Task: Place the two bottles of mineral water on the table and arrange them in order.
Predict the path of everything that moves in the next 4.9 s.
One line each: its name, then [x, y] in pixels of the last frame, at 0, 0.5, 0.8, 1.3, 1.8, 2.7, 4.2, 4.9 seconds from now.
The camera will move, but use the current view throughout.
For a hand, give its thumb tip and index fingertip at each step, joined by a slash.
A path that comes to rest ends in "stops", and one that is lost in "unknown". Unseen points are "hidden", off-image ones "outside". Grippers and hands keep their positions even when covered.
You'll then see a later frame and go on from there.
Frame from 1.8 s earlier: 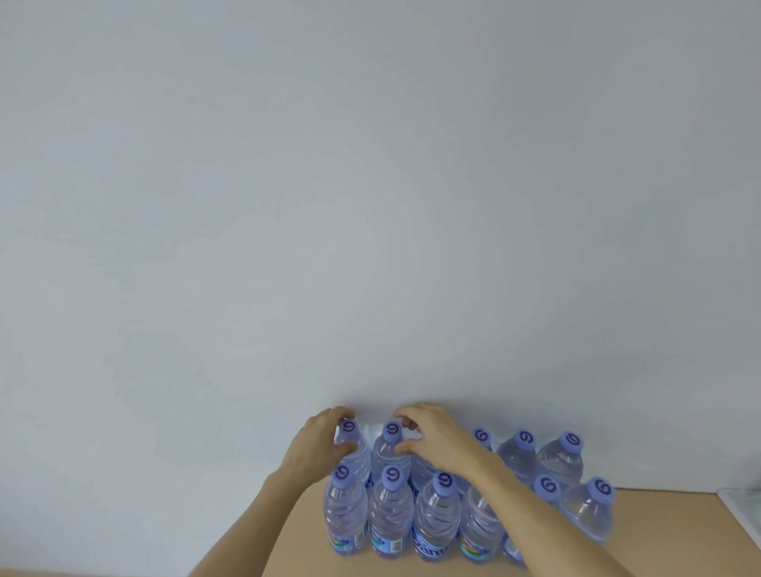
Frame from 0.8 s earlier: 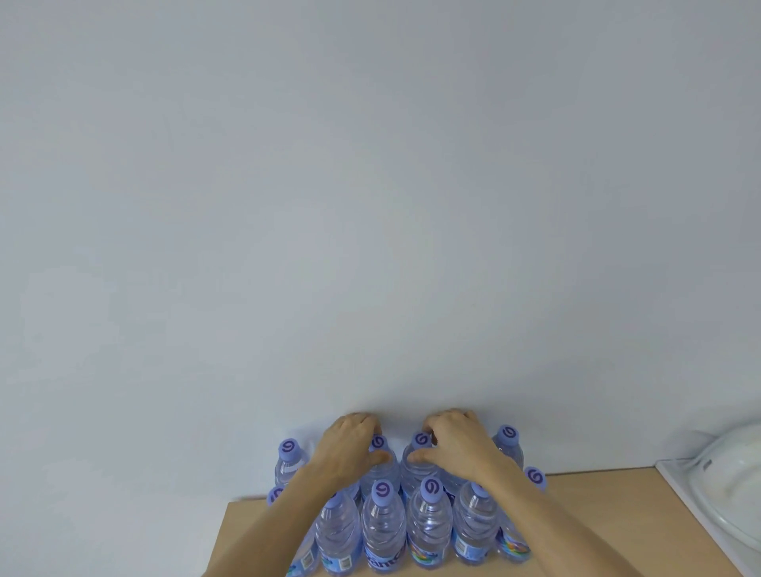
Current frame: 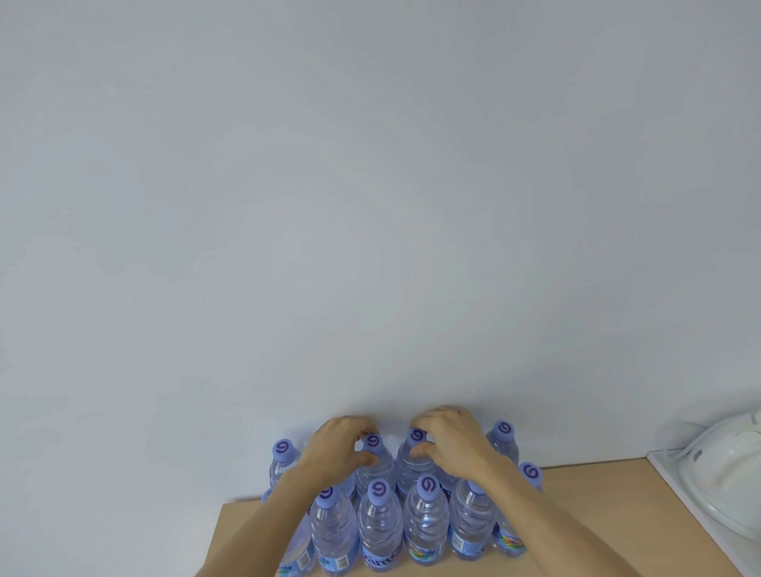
clear water bottle with blue cap: [296, 552] [296, 552] [296, 552] [296, 552] [296, 552] [296, 552] [280, 545] [277, 546]
left hand: [376, 455]/[375, 431] [377, 456]/[373, 432] [377, 455]/[371, 433] [400, 456]/[394, 423] [471, 444]/[451, 426] [468, 444]/[454, 423] [276, 528]/[279, 489] [281, 515]/[279, 485]
right hand: [410, 447]/[418, 435] [410, 445]/[412, 424] [410, 445]/[412, 423] [443, 444]/[437, 414] [502, 445]/[491, 416] [500, 443]/[496, 418] [314, 511]/[312, 477] [315, 513]/[317, 477]

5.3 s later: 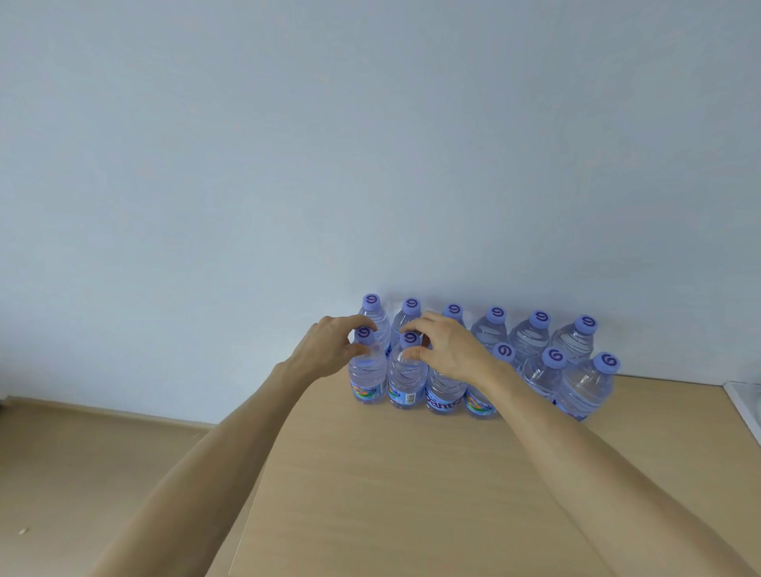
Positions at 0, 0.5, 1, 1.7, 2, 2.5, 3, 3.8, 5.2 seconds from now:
clear water bottle with blue cap: [407, 372] [407, 374] [407, 371] [408, 374] [410, 375] [441, 387] stops
clear water bottle with blue cap: [446, 389] [446, 389] [446, 389] [446, 389] [446, 389] [446, 381] [449, 381] [456, 383] [468, 390]
left hand: [363, 346]/[371, 331] [363, 348]/[371, 331] [364, 347]/[370, 332] [364, 347]/[367, 333] [366, 350]/[370, 333] [464, 359]/[450, 335] [461, 365]/[460, 342] [463, 355]/[454, 342] [457, 356]/[452, 336]
right hand: [402, 351]/[403, 327] [401, 353]/[402, 329] [405, 344]/[408, 333] [404, 346]/[406, 335] [403, 352]/[404, 332] [487, 364]/[488, 345] [492, 365]/[496, 343] [497, 360]/[493, 341] [506, 366]/[516, 355]

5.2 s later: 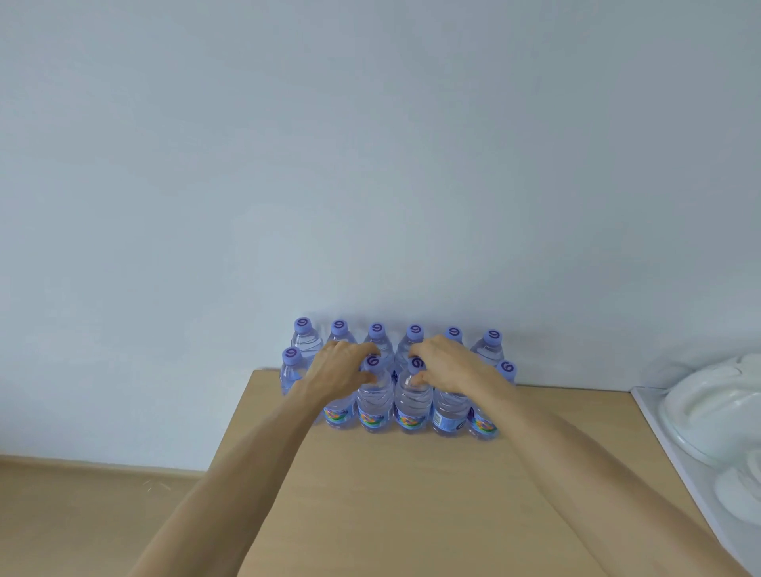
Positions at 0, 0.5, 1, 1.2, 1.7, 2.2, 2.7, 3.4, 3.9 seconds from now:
clear water bottle with blue cap: [375, 397] [381, 394] [384, 395] [385, 395] [414, 388] stops
clear water bottle with blue cap: [486, 415] [486, 415] [486, 415] [486, 415] [486, 415] [498, 404] stops
left hand: [375, 370]/[372, 352] [374, 367]/[371, 351] [376, 370]/[373, 351] [377, 371]/[373, 350] [435, 372]/[437, 347] [460, 371]/[468, 357] [469, 374]/[455, 356] stops
right hand: [417, 376]/[427, 366] [415, 372]/[425, 359] [419, 370]/[429, 361] [414, 374]/[424, 362] [460, 363]/[467, 349] [495, 380]/[504, 372] [497, 379]/[504, 371] stops

